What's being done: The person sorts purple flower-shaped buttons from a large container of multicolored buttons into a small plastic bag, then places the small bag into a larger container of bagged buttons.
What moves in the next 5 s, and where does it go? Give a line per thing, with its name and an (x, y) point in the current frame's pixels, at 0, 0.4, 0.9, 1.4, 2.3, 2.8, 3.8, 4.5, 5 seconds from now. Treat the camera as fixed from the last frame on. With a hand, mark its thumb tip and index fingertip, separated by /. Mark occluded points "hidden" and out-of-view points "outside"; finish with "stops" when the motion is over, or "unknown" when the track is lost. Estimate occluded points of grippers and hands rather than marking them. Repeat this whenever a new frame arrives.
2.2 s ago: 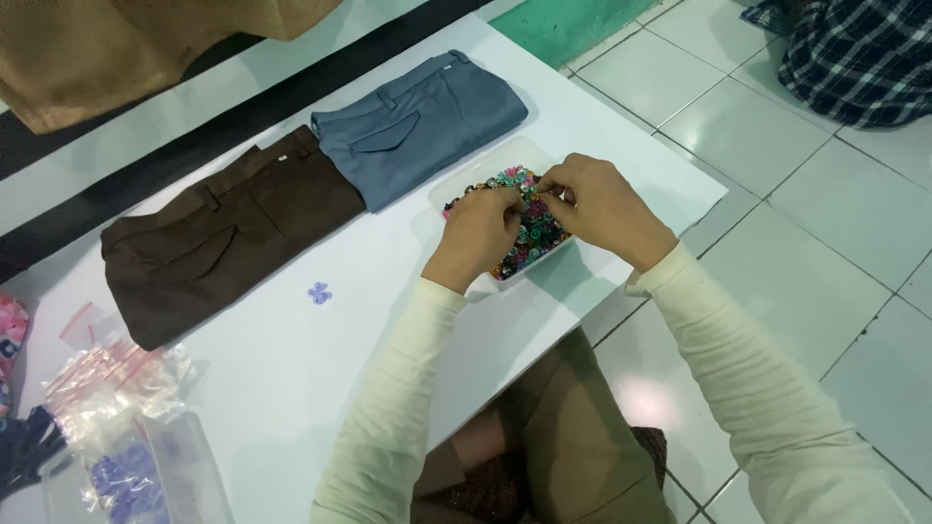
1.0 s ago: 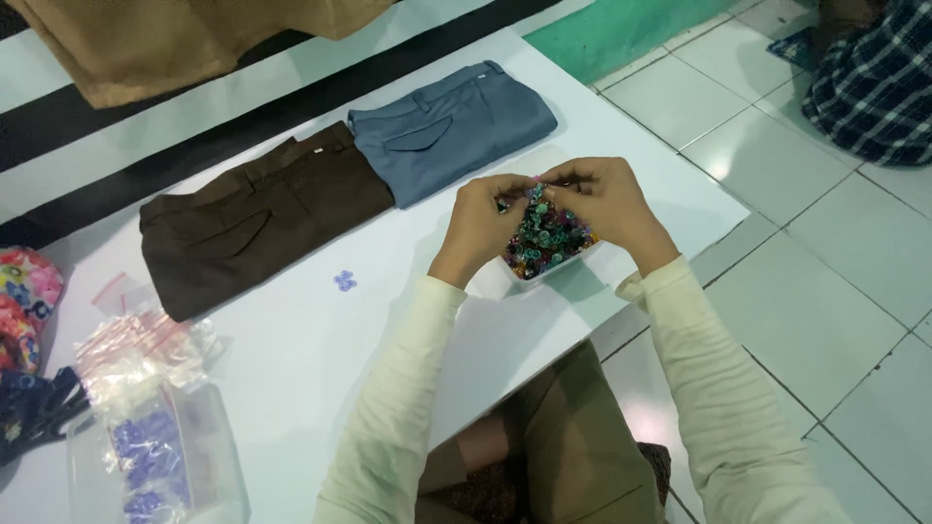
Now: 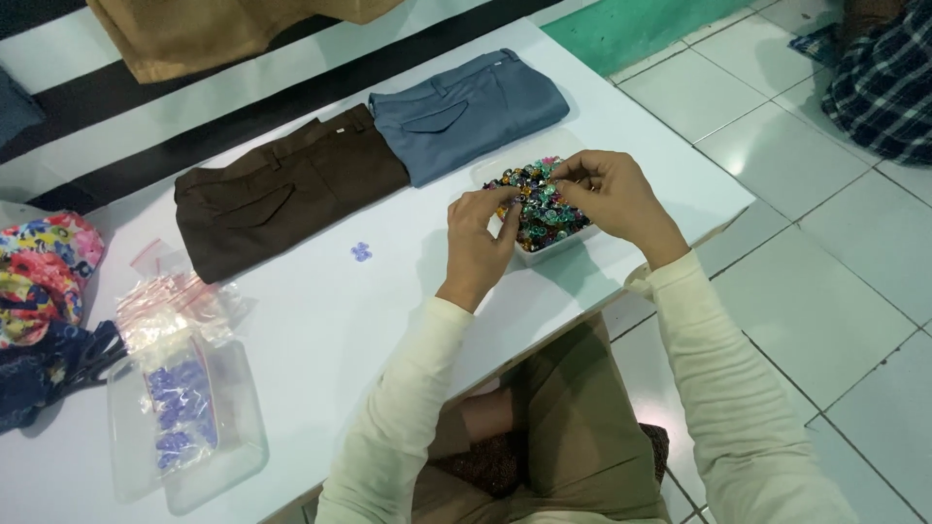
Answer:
left hand: (515, 207)/(520, 191) (424, 255)/(424, 243) (354, 283)/(352, 273) (355, 273)/(356, 266) (356, 275)/(355, 270) (354, 273)/(353, 271) (416, 328)/(411, 341) (520, 303)/(521, 288) (517, 215)/(510, 223)
right hand: (562, 188)/(555, 177) (510, 205)/(501, 193) (373, 261)/(365, 259) (366, 258)/(359, 260) (372, 258)/(368, 256) (374, 257)/(370, 256) (430, 299)/(447, 315) (546, 308)/(549, 299) (599, 231)/(593, 215)

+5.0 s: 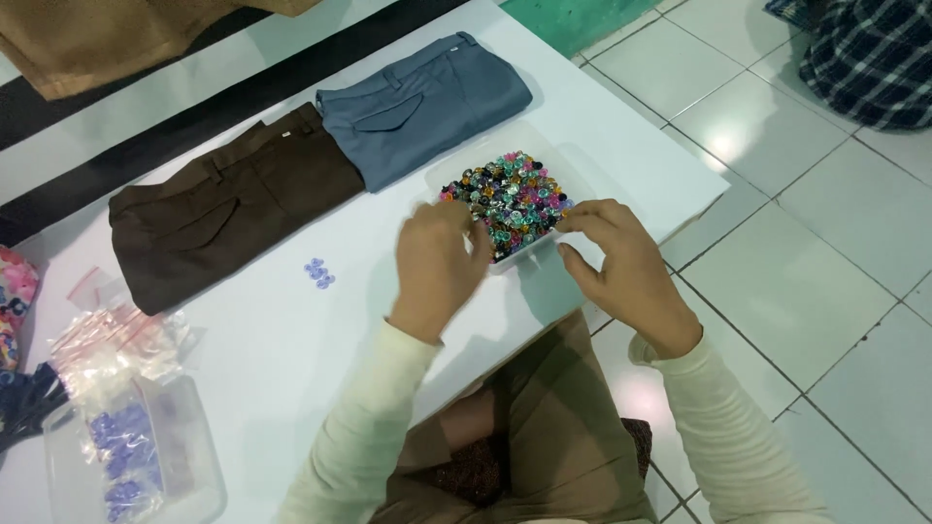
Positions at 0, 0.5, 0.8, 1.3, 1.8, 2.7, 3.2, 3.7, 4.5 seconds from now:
left hand: (477, 229)/(470, 238) (468, 197)/(473, 184) (484, 203)/(489, 188) (481, 209)/(493, 202) (480, 213)/(488, 212) (483, 202)/(490, 206) (484, 214)/(489, 212) (478, 202)/(488, 177) (493, 221)/(504, 217)
right hand: (562, 246)/(555, 229) (484, 238)/(486, 210) (530, 183)/(527, 165) (523, 192)/(518, 187) (527, 215)/(522, 220) (512, 171)/(492, 157) (534, 187)/(518, 185) (536, 173)/(519, 173) (540, 187)/(516, 178)

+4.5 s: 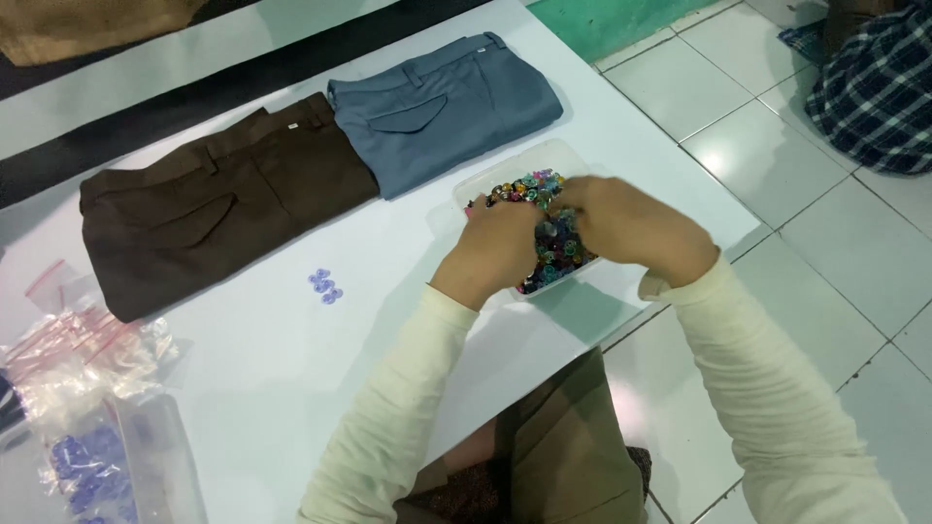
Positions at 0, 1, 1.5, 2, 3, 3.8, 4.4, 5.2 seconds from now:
left hand: (519, 246)/(528, 242) (517, 223)/(529, 216) (518, 237)/(526, 229) (525, 213)/(534, 219) (517, 201)/(530, 192) (524, 207)/(523, 217) (516, 228)/(519, 226) (508, 201)/(513, 205)
right hand: (579, 218)/(549, 204) (571, 226)/(553, 216) (575, 291)/(617, 239) (609, 287)/(623, 246) (563, 237)/(550, 228) (576, 215)/(569, 207) (547, 184)/(538, 164) (551, 196)/(534, 182)

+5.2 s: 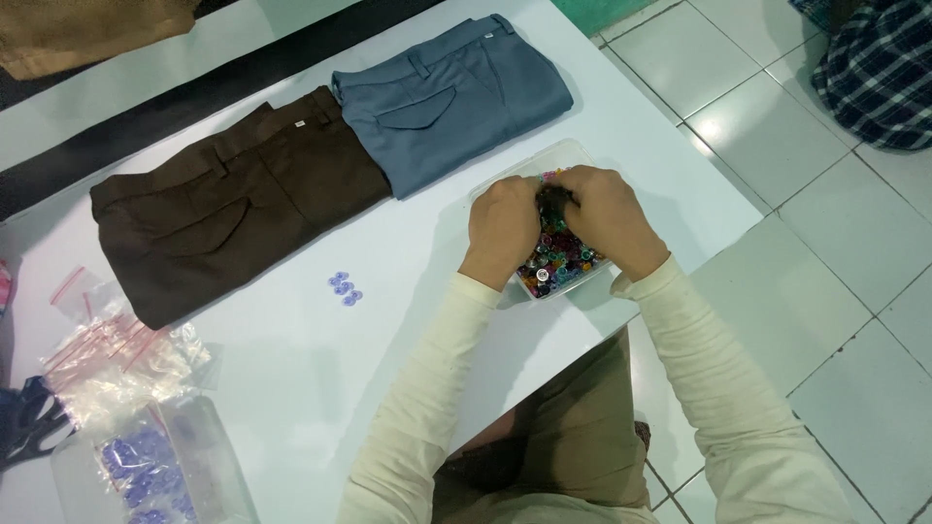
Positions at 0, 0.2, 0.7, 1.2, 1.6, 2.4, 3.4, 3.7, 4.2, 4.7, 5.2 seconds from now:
small clear zip bag: hidden hidden hidden hidden hidden hidden hidden (191, 331) (177, 320) (305, 242) (319, 222)
left hand: (524, 201)/(528, 205) (523, 204)/(527, 213) (508, 203)/(509, 193) (353, 323)/(350, 314) (347, 322)/(348, 315) (348, 321)/(339, 309) (329, 316)/(315, 291) (266, 319)/(222, 304) (192, 331)/(189, 317) (288, 252)/(277, 234) (328, 254)/(324, 244)
right hand: (566, 197)/(549, 182) (570, 208)/(538, 182) (554, 180)/(547, 175) (370, 317)/(361, 312) (354, 319)/(348, 313) (356, 316)/(349, 304) (363, 291)/(335, 273) (366, 264)/(341, 239) (365, 271)/(347, 253) (341, 255)/(337, 254) (335, 242)/(338, 246)

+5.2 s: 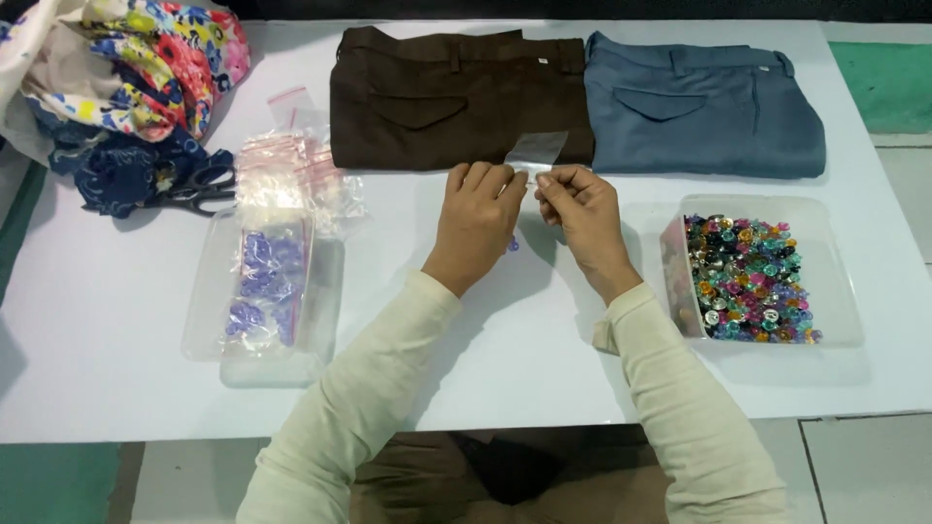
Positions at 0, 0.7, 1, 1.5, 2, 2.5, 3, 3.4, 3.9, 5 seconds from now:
small clear zip bag: (534, 154) (548, 170) (542, 175) (533, 192) (548, 201) (490, 183) (478, 181) (483, 183) (458, 155) (471, 158)
left hand: (519, 188)/(524, 176) (529, 191)/(531, 189) (521, 183)/(519, 192) (525, 191)/(530, 180) (550, 225)/(554, 180) (522, 201)/(503, 157) (506, 199)/(484, 162) (515, 202)/(496, 158) (487, 171)/(456, 131) (504, 176)/(481, 135)
right hand: (538, 180)/(537, 186) (531, 184)/(537, 186) (547, 184)/(539, 192) (541, 201)/(533, 199) (546, 197)/(535, 202) (547, 187)/(539, 187) (517, 220)/(498, 207) (529, 172)/(525, 165) (508, 202)/(508, 189) (522, 211)/(510, 197)

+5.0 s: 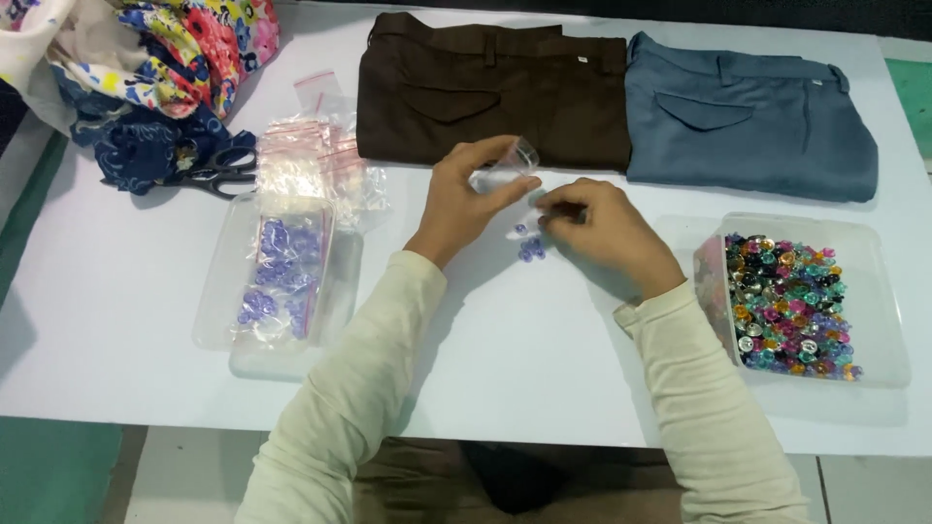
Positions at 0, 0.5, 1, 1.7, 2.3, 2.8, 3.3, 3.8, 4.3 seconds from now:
small clear zip bag: (504, 164) (521, 176) (512, 164) (535, 189) (509, 168) (520, 181) (509, 166) (527, 196) (502, 166)
left hand: (537, 186)/(516, 141) (549, 194)/(534, 149) (542, 182)/(519, 138) (558, 211)/(545, 163) (538, 183)/(516, 144) (548, 198)/(527, 160) (532, 168)/(517, 150) (554, 215)/(542, 171) (526, 167)/(507, 143)
right hand: (551, 223)/(540, 207) (569, 176)/(572, 166) (543, 220)/(537, 201) (572, 169)/(570, 165) (543, 246)/(534, 228) (543, 239)/(546, 226) (573, 211)/(576, 189) (567, 240)/(565, 232) (588, 183)/(583, 180)

